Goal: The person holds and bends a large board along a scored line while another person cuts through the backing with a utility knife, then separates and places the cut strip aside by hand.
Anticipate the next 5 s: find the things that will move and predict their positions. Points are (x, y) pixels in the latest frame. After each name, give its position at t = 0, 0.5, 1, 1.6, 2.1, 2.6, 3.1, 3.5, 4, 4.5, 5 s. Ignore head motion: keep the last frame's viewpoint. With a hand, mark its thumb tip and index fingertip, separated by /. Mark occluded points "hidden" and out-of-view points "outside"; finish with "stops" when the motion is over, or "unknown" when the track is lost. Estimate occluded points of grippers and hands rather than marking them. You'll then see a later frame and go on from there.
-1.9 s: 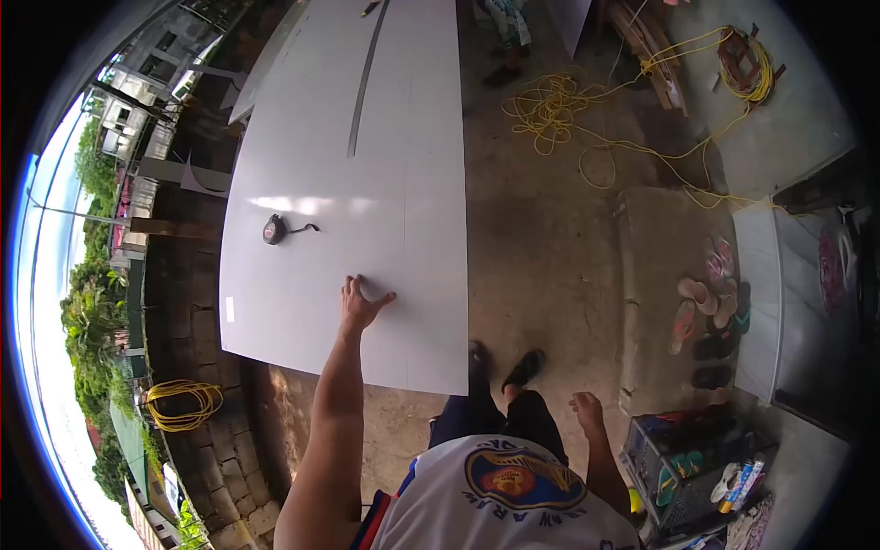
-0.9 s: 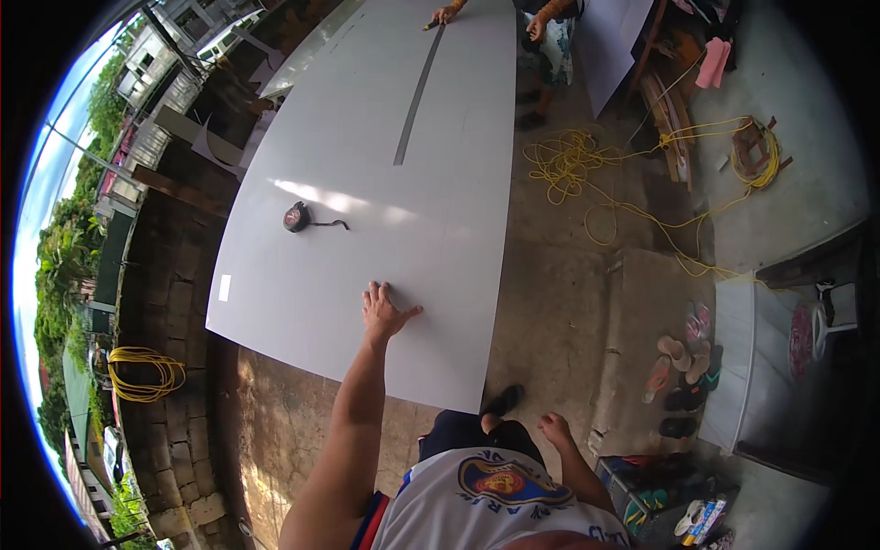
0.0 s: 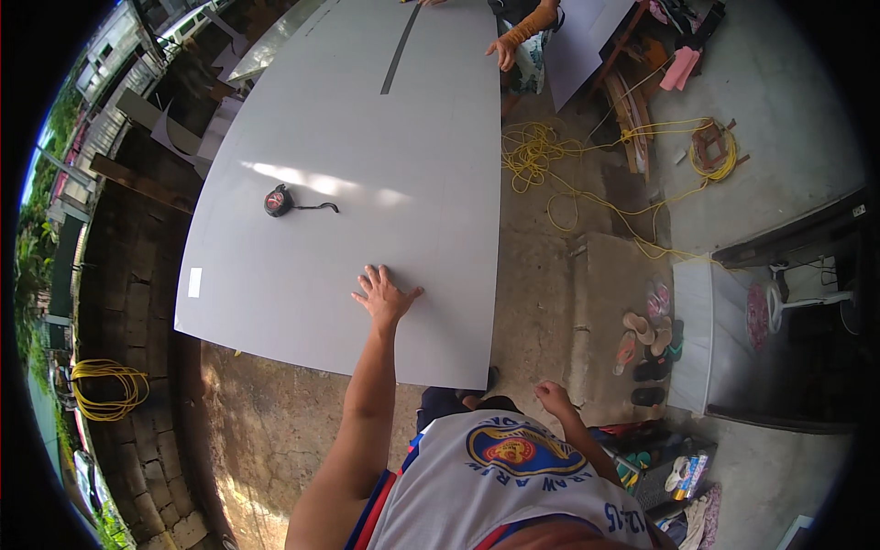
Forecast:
left hand: (419, 293)/(380, 267) (420, 293)/(380, 267) (421, 294)/(382, 267) (420, 294)/(381, 267) (417, 296)/(376, 269) (392, 312)/(355, 282) (386, 319)/(354, 280) (396, 322)/(361, 287) (416, 266)/(384, 248) unknown
right hand: (535, 389)/(538, 388) (536, 396)/(540, 397) (527, 377)/(530, 378) (500, 304)/(501, 308) (483, 252)/(491, 261) (444, 240)/(420, 249) (439, 232)/(419, 236) (554, 196)/(547, 191) (551, 212)/(543, 208) (478, 230)/(461, 226) (457, 248)/(439, 245)

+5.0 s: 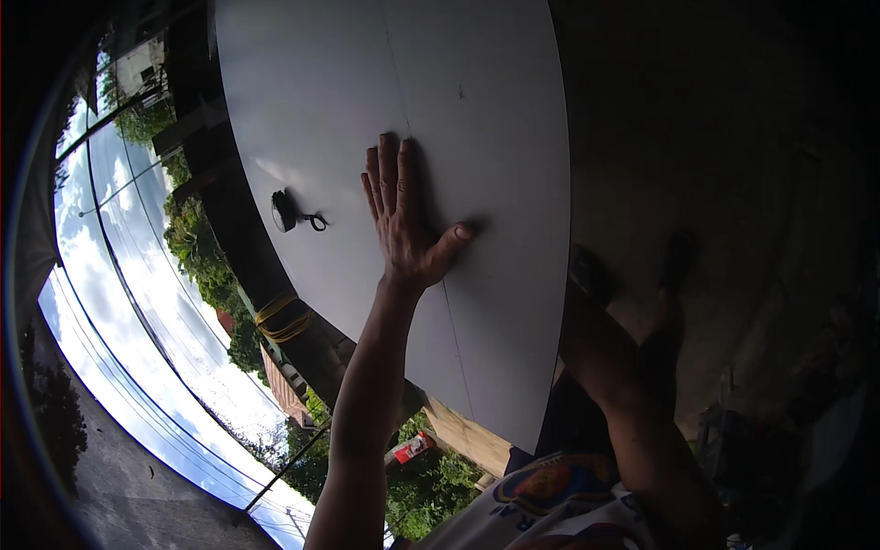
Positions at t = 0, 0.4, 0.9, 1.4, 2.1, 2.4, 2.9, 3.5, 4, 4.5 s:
large gray board: (413, 199) (413, 199) (413, 199) (413, 199) (338, 42) (330, 47) (341, 40) (365, 33) stops
left hand: (480, 230)/(404, 142) (488, 226)/(412, 142) (515, 225)/(438, 129) (516, 221)/(445, 130) (430, 151)/(372, 140) (421, 148)/(355, 145) (427, 147)/(354, 152) unknown
right hand: (565, 187)/(536, 173) (596, 160)/(560, 152) (638, 66)/(570, 92) (567, 21)/(619, 78) (566, 37)/(608, 91) (570, 33)/(610, 102) (565, 49)/(607, 103) (606, 51)/(618, 140) (618, 55)/(625, 144) (610, 53)/(627, 139)

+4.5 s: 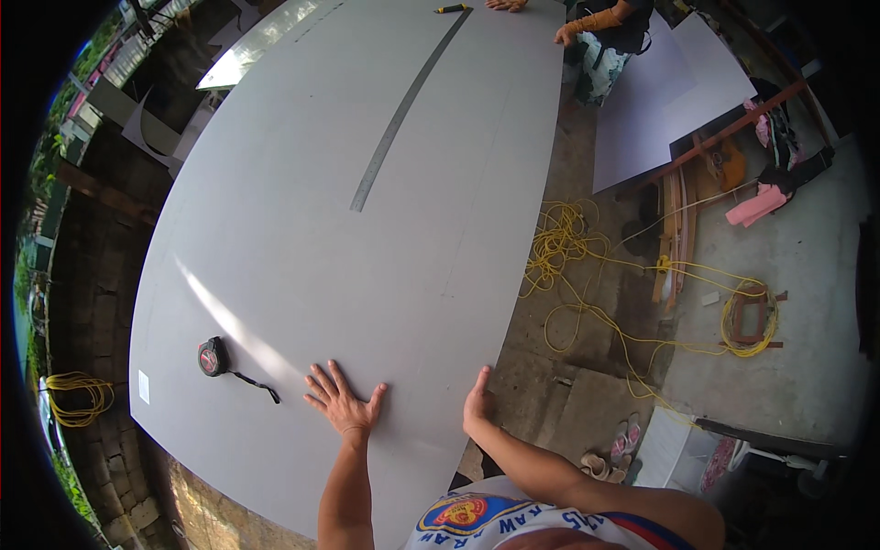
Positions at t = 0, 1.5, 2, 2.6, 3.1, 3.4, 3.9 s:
large gray board: (355, 269) (351, 270) (351, 280) (351, 280) (351, 277) (352, 280) (342, 349)

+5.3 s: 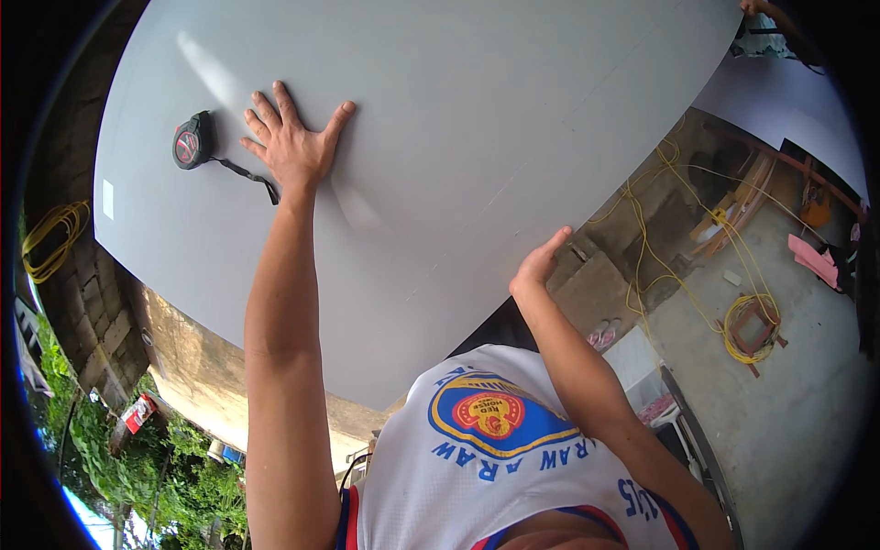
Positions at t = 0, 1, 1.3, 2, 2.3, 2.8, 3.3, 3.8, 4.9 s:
large gray board: (385, 151) (368, 163) (377, 112) (415, 44) (385, 109) (372, 226) (381, 239) (344, 196) (339, 169)
right hand: (570, 225)/(540, 236) (556, 214)/(523, 213) (545, 206)/(512, 209) (521, 220)/(509, 209) (516, 223)/(508, 218) (521, 181)/(488, 173) (546, 212)/(523, 198) (507, 177)/(479, 165) (507, 200)/(479, 189)

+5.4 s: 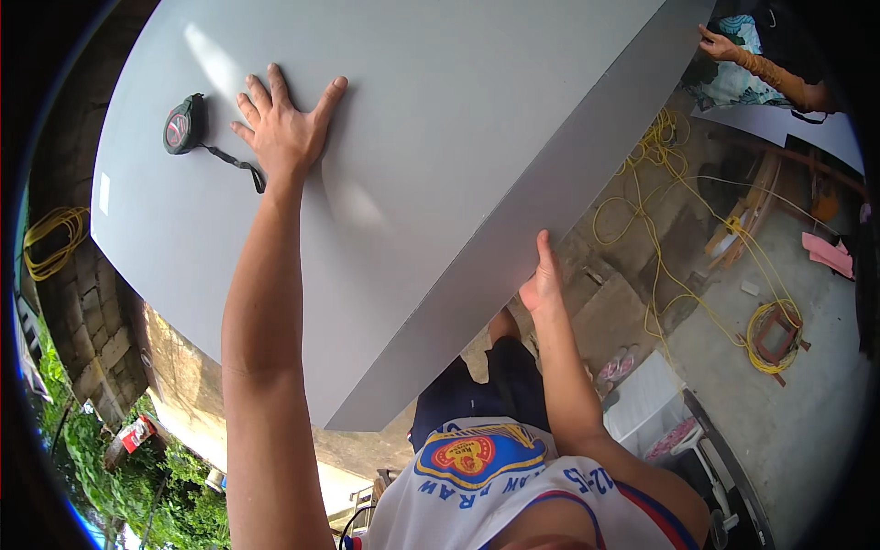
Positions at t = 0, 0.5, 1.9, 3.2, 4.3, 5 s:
large gray board: (378, 165) (384, 170) (381, 76) (358, 65) (364, 269) (324, 277)
right hand: (545, 232)/(524, 221) (551, 245)/(534, 236) (525, 211)/(489, 205) (490, 179)/(450, 167) (457, 209)/(427, 209) (501, 167)/(466, 185)

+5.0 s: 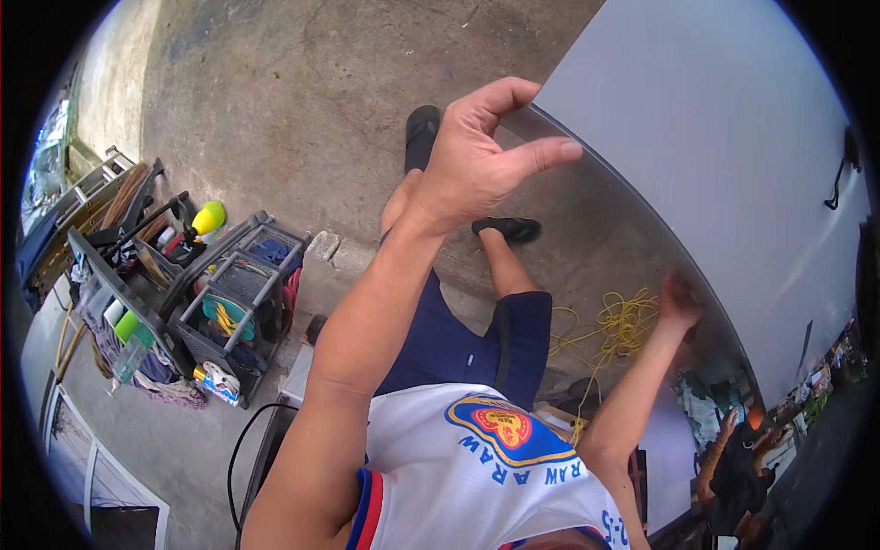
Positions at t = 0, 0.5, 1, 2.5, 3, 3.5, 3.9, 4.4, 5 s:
large gray board: (722, 144) (747, 168) (755, 214) (779, 179) (774, 175) (770, 170) (783, 172) (785, 167) (779, 188)
left hand: (570, 156)/(564, 111) (576, 176)/(572, 132) (544, 179)/(571, 168) (552, 119)/(561, 105) (540, 109)/(556, 89) (526, 99)/(538, 90) (535, 131)/(550, 117) (522, 150)/(536, 149) (526, 148)/(531, 144)
right hand: (717, 294)/(704, 260) (722, 289)/(708, 266) (668, 293)/(657, 281) (476, 315)/(520, 291) (476, 407)/(505, 391) outside/(589, 505) (308, 369)/(367, 330) (274, 315)/(351, 289) (357, 325)/(401, 314)

